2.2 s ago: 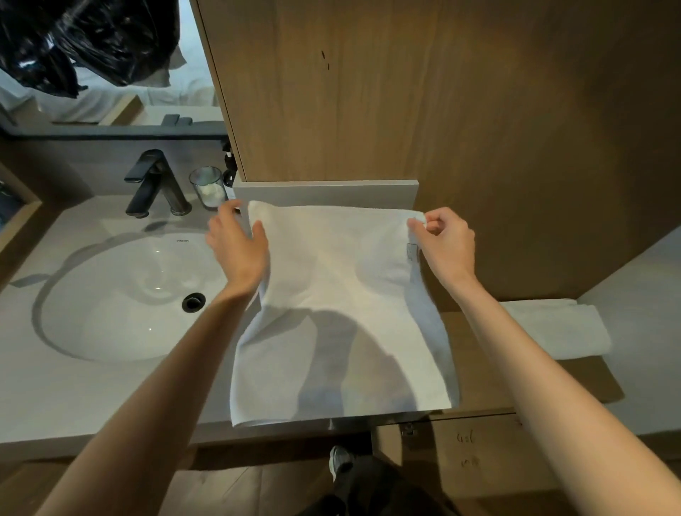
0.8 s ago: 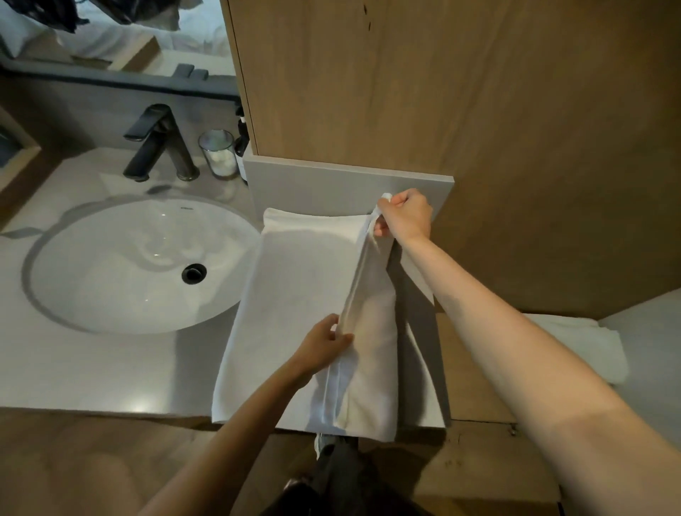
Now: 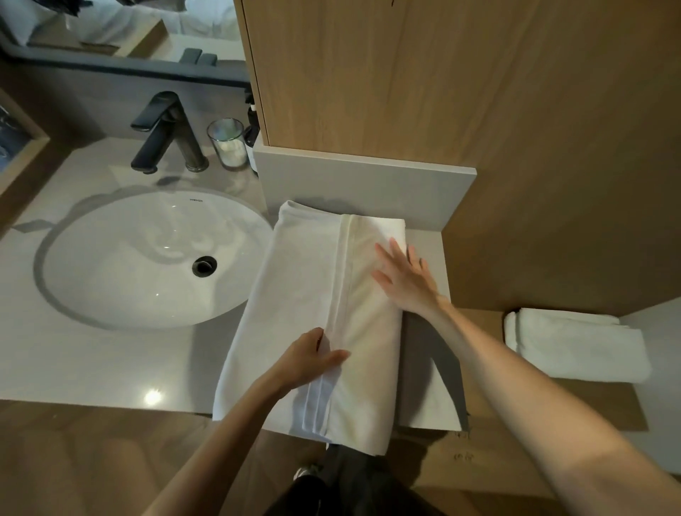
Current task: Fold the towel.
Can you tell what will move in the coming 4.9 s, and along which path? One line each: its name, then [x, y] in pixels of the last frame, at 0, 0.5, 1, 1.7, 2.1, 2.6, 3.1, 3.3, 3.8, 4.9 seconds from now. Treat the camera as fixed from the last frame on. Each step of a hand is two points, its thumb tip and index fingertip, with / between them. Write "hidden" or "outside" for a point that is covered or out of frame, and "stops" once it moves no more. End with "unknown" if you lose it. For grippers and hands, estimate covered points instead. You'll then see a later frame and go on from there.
white hand towel: [317, 325] [316, 326] [317, 328] [317, 327] [323, 330] [331, 330] [353, 326] [361, 330] [370, 333] [368, 338]
left hand: [350, 348]/[332, 354] [329, 357]/[312, 340] [351, 343]/[348, 304] [298, 324]/[299, 296] [257, 336]/[229, 322] [270, 333]/[265, 315] [351, 367]/[357, 316] [378, 379]/[385, 331] [359, 342]/[363, 319] [377, 410]/[348, 320]
right hand: [374, 271]/[377, 246] [358, 325]/[364, 293] [368, 315]/[366, 288] [389, 275]/[388, 252] [337, 277]/[314, 260] [294, 250]/[280, 246] [382, 262]/[367, 254] [404, 279]/[391, 273] [412, 286]/[408, 278] [365, 256]/[371, 228]

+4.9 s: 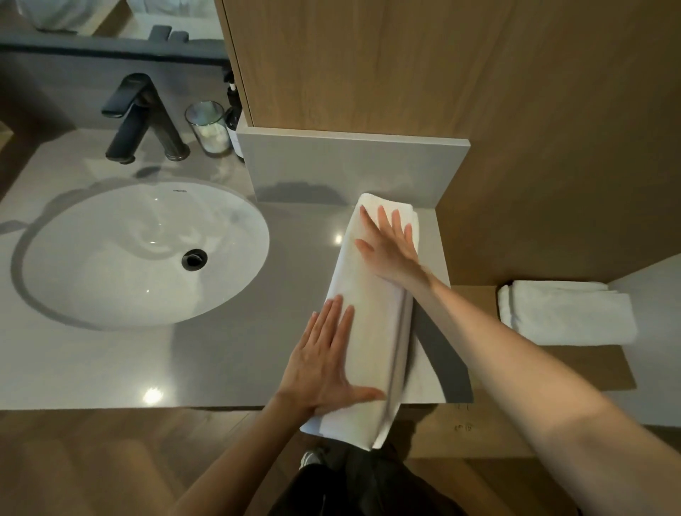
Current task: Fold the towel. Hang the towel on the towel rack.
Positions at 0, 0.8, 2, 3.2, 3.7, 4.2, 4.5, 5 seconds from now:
white hand towel: [369, 319] [364, 320] outside hidden hidden hidden hidden hidden
left hand: [383, 389]/[348, 303] [311, 428]/[327, 377] unknown
right hand: [361, 237]/[365, 208] [391, 435]/[360, 377] unknown

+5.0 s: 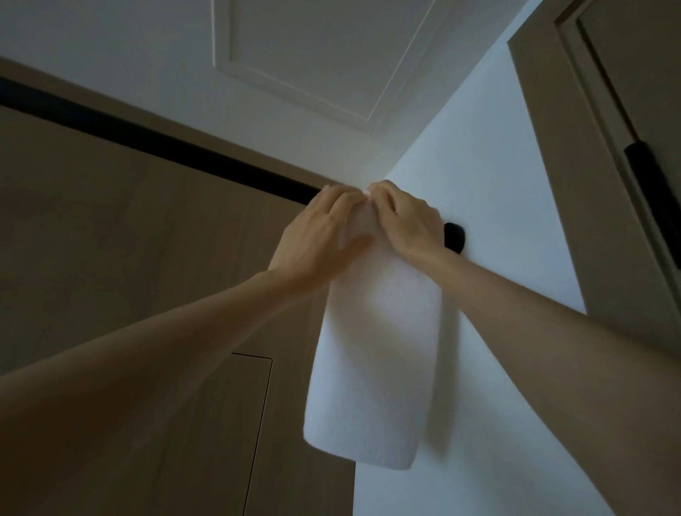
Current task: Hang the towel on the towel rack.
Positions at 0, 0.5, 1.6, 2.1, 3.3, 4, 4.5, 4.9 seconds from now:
white hand towel: [378, 325] [388, 328] [338, 268] [349, 258] [364, 245] [378, 257] [400, 265] [404, 269]
left hand: [369, 230]/[363, 199] [354, 239]/[334, 208] [317, 323]/[301, 325] [321, 295]/[302, 240] [363, 299]/[371, 283] [353, 342]/[355, 298] [363, 342]/[380, 297] [361, 325]/[379, 300]
right hand: [377, 186]/[370, 202] [364, 180]/[384, 225] [332, 236]/[353, 179] [369, 322]/[379, 229] [428, 282]/[396, 218] [411, 292]/[370, 232] [438, 319]/[384, 265] [455, 349]/[399, 290]

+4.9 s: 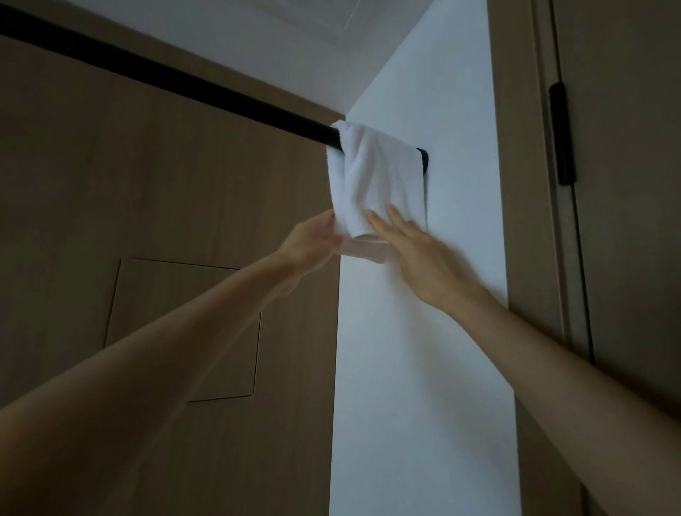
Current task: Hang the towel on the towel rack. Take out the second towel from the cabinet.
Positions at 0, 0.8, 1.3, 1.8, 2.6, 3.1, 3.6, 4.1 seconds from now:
white hand towel: [376, 189] [329, 222] hidden hidden hidden hidden hidden hidden
left hand: [341, 236]/[356, 216] [149, 488]/[180, 400] unknown
right hand: [412, 251]/[372, 207] [248, 504]/[238, 410] outside unknown

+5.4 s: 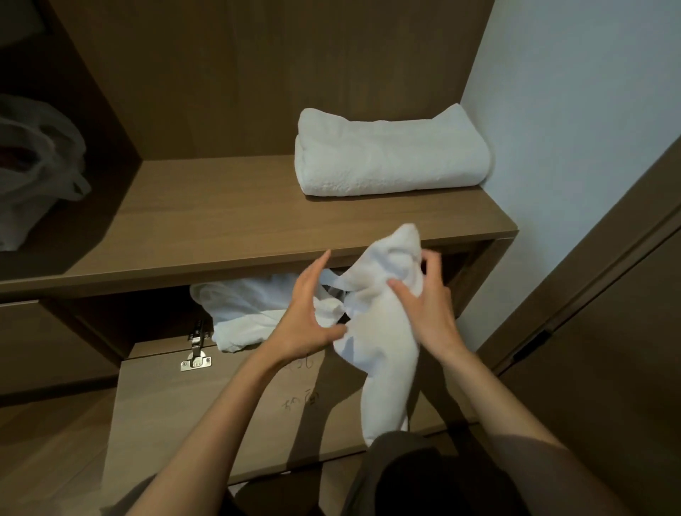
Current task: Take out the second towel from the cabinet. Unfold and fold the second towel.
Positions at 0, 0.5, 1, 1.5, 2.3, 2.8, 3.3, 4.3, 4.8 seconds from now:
white hand towel: [383, 319] [403, 322] [418, 307] [505, 157] hidden hidden hidden hidden hidden
left hand: [350, 325]/[334, 252] [363, 301]/[371, 283] [413, 304]/[421, 279] [420, 172]/[433, 128] unknown
right hand: [388, 275]/[410, 246] [449, 282]/[434, 263] [421, 299]/[441, 270] [527, 150]/[544, 91] unknown

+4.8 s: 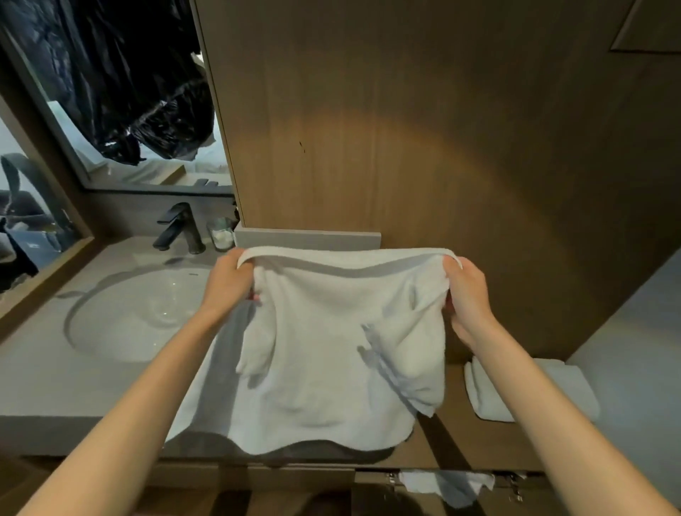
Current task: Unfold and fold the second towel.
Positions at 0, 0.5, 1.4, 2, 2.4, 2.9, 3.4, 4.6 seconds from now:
white hand towel: [325, 351] [293, 350] [308, 358] [300, 355] [299, 356] [288, 348] [291, 353] [299, 369]
left hand: [241, 266]/[257, 269] [279, 334]/[273, 317] [294, 316]/[296, 329] [294, 318]/[299, 336] [295, 315]/[300, 334] [286, 303]/[290, 317] [304, 312]/[308, 306] [358, 342]/[366, 314]
right hand: [442, 259]/[433, 260] [316, 349]/[323, 322] [381, 339]/[386, 308] [354, 330]/[339, 311] [341, 331]/[342, 314] [320, 294]/[317, 310] [309, 301]/[312, 289] [361, 321]/[368, 310]

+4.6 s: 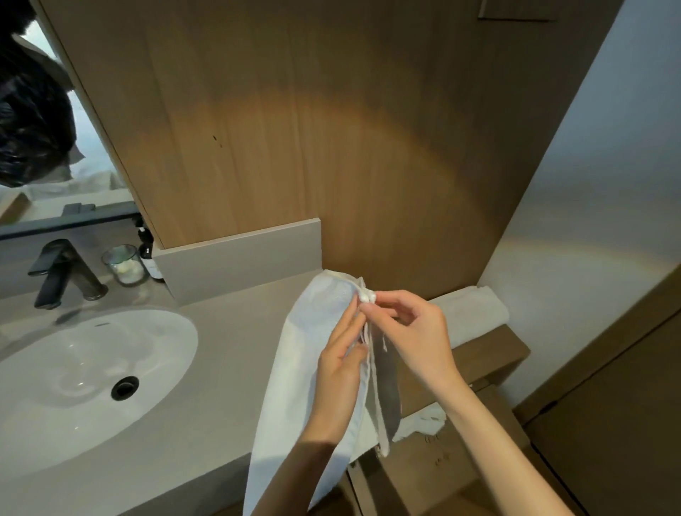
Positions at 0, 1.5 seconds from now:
white hand towel: [319, 378] [623, 450]
left hand: [368, 328]/[367, 299] [463, 415]/[462, 422]
right hand: [365, 307]/[366, 294] outside

